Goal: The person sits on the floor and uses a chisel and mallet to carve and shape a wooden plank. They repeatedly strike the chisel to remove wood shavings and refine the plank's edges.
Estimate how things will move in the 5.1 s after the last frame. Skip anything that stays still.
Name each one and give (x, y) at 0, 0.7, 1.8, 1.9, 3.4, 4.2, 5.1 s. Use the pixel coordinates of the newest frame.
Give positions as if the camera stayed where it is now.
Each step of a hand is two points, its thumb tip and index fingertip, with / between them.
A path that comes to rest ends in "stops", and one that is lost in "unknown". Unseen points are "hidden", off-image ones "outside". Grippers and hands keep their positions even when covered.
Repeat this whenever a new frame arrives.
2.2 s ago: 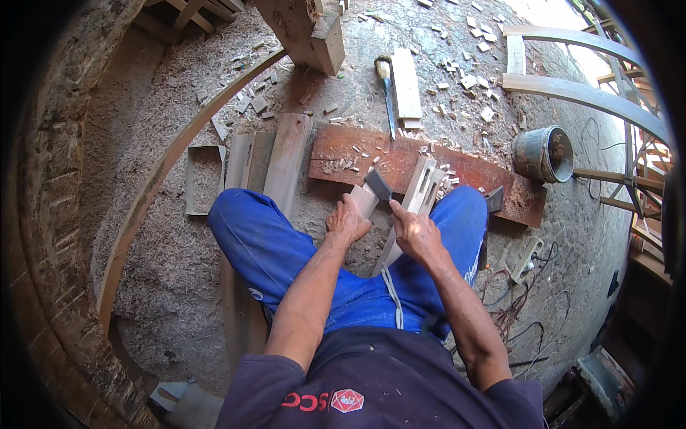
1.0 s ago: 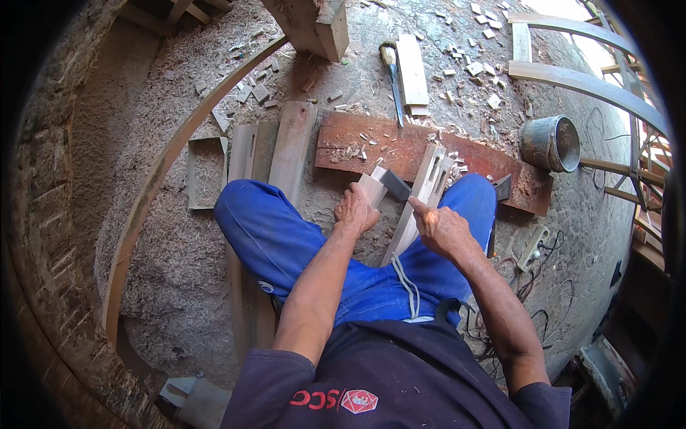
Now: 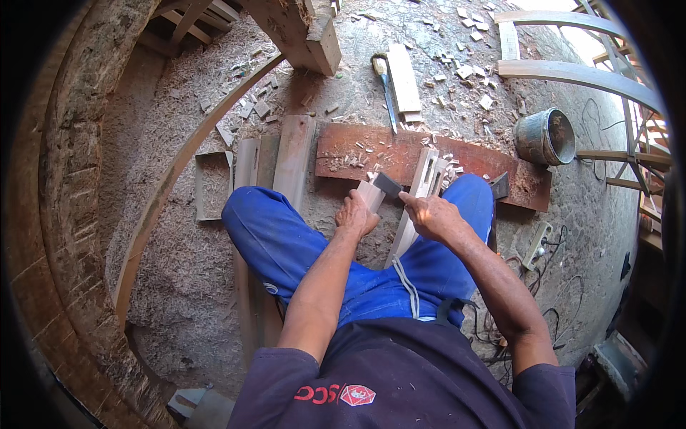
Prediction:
wide chisel with blue handle: (402, 195) (419, 180) (400, 210) (399, 210) (398, 203) (403, 206) (398, 200)
short wooden plank with tenons: (367, 201) (353, 184) (359, 198) stops
left hand: (374, 217)/(354, 196) (362, 191)/(335, 175) (365, 215)/(346, 189) stops
right hand: (406, 205)/(402, 193) (422, 198)/(424, 180) (409, 234)/(408, 213) (409, 234)/(408, 214) (402, 220)/(399, 204) (410, 228)/(406, 210) (404, 217)/(399, 201)

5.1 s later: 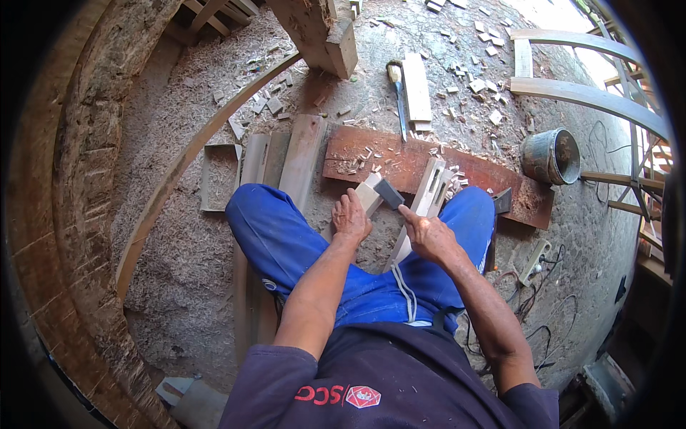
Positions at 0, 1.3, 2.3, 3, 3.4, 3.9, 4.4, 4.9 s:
wide chisel with blue handle: (401, 206) (405, 172) hidden hidden (378, 159) stops
short wooden plank with tenons: (363, 202) (359, 198) (395, 171) (433, 171) (409, 152) (404, 166) (433, 179) (454, 176)
hatchet with wooden handle: (498, 213) (498, 213) (498, 213) (498, 213) (498, 213) (494, 218) (545, 253) (503, 181)
left hand: (363, 219)/(349, 192) (361, 215)/(347, 187) (377, 131)/(392, 132) (446, 184)/(420, 133) (405, 158)/(393, 122) (405, 179)/(408, 151) (442, 194)/(439, 178) (460, 196)/(459, 167)
right hand: (405, 223)/(401, 207) (406, 188)/(411, 175) (420, 212)/(403, 204) (434, 237)/(404, 218) (494, 236)/(508, 229) (487, 241)/(491, 234) (515, 256)/(526, 245) (501, 201)/(509, 183)

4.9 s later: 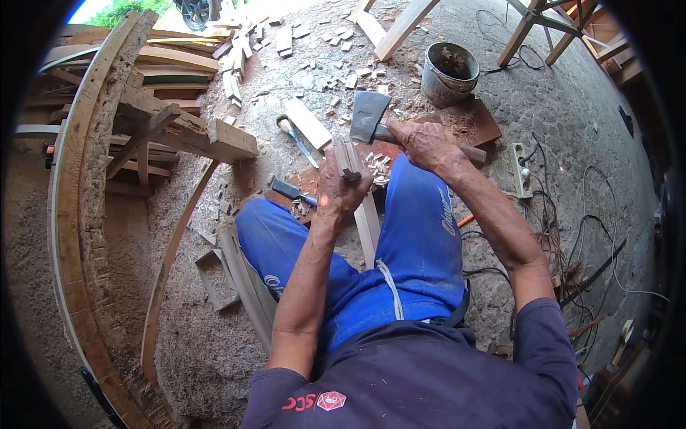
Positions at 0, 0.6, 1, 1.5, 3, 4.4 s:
short wooden plank with tenons: (346, 163) (353, 162) (356, 165) (360, 168) (364, 169) (360, 186)
hatchet with wooden handle: (392, 131) (383, 110) (370, 137) (375, 140) (373, 139) (402, 158)
left hand: (365, 173)/(346, 153) (372, 169)/(360, 156) (377, 167)/(367, 154) (379, 169)/(363, 146) (377, 176)/(364, 153) (371, 225)/(347, 217)
right hand: (406, 147)/(400, 128) (407, 155)/(389, 114) (400, 165)/(381, 124) (405, 164)/(386, 132) (402, 161)/(388, 138) (396, 174)/(407, 166)

